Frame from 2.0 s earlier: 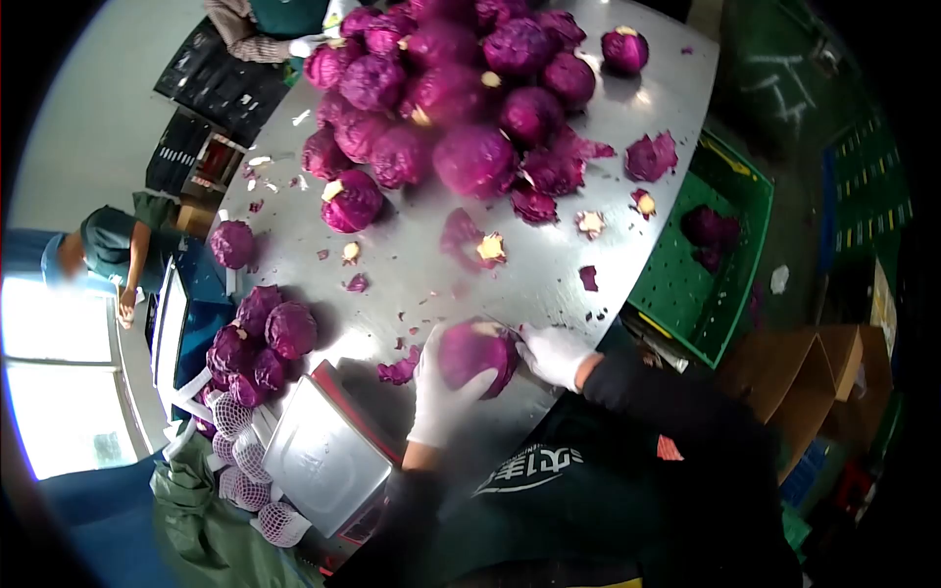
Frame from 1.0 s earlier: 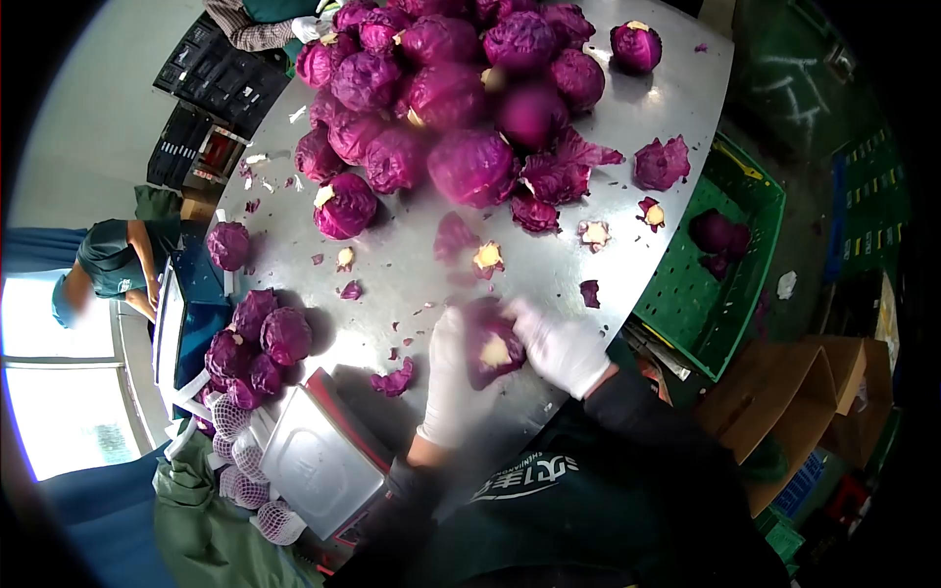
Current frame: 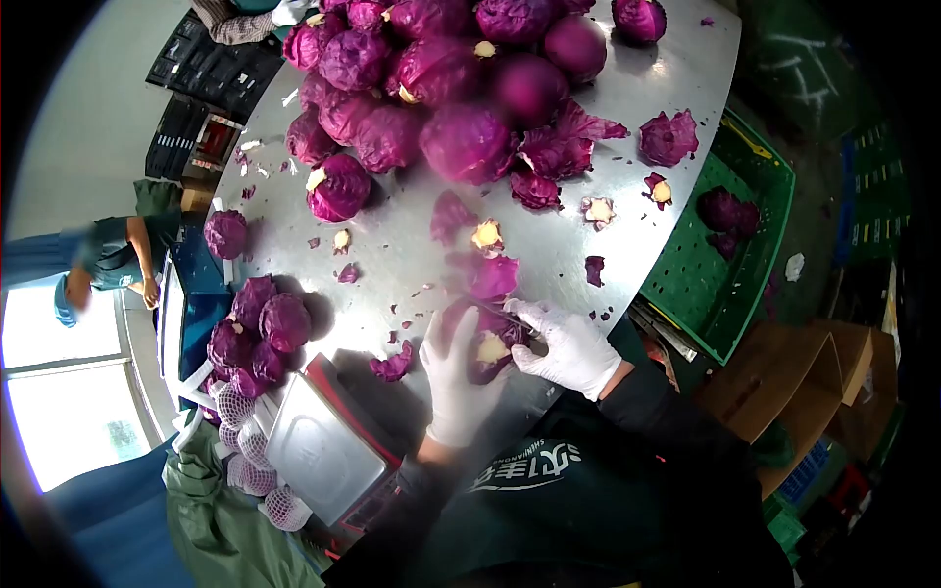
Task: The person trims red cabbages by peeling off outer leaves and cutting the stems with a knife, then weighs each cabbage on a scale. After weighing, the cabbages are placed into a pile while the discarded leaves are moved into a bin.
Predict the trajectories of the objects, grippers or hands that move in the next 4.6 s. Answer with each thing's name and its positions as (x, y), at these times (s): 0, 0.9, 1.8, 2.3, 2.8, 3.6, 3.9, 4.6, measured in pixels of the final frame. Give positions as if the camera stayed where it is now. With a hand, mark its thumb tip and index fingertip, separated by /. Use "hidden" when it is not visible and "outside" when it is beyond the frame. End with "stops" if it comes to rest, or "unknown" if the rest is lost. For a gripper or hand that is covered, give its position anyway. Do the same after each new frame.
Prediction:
red cabbage: (482, 341) (468, 335) (452, 343) (472, 359) (490, 349) (445, 368) stops
small knife: (500, 312) (496, 301) (452, 303) (452, 322) (482, 295) (510, 250) (477, 352) (486, 351)
dark purple cabbage leaf: hidden hidden hidden hidden (547, 350) (543, 257) (510, 303) (510, 303)
left hand: (505, 363)/(475, 310) (490, 356)/(439, 311) (486, 368)/(415, 324) (502, 393)/(437, 324) (494, 390)/(452, 316) (467, 391)/(412, 345) (480, 386)/(422, 342) (431, 368)/(427, 364)
right hand: (516, 347)/(509, 301) (515, 325)/(516, 297) (473, 327)/(479, 314) (467, 373)/(456, 317) (518, 306)/(504, 291) (524, 293)/(517, 241) (475, 388)/(454, 337) (477, 371)/(463, 335)

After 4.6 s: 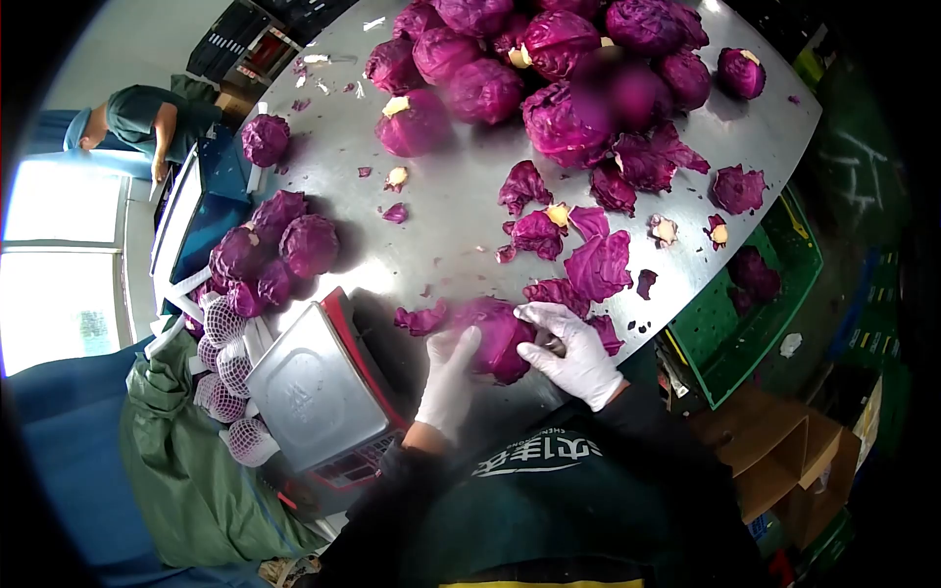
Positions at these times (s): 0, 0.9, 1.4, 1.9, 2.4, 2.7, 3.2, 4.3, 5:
red cabbage: (491, 340) (503, 304) (507, 311) (505, 344) (494, 370) (485, 366) (481, 367) (492, 368) (499, 367)
small knife: (538, 331) (524, 303) (526, 303) (561, 253) (593, 208) (518, 331) (530, 296) (519, 329) (524, 300)
large purple cabbage leaf: (598, 265) (598, 265) (598, 265) (627, 245) (659, 237) (708, 229) stops
bright magenta cabbage leaf: hidden hidden hidden (540, 279) (578, 256) (520, 296) (514, 300) (612, 252) (612, 252)
left hand: (473, 333)/(463, 328) (531, 334)/(484, 252) (528, 337)/(477, 266) (524, 381)/(462, 314) (502, 374)/(469, 329) (477, 365)/(460, 325) (479, 379)/(459, 327) (505, 382)/(481, 337) (507, 393)/(484, 347)
right hand: (522, 348)/(519, 308) (536, 325)/(541, 274) (537, 322)/(537, 276) (570, 272)/(571, 266) (562, 267)/(599, 209) (501, 363)/(505, 312) (521, 301)/(533, 306) (510, 349)/(506, 328) (517, 341)/(519, 320)

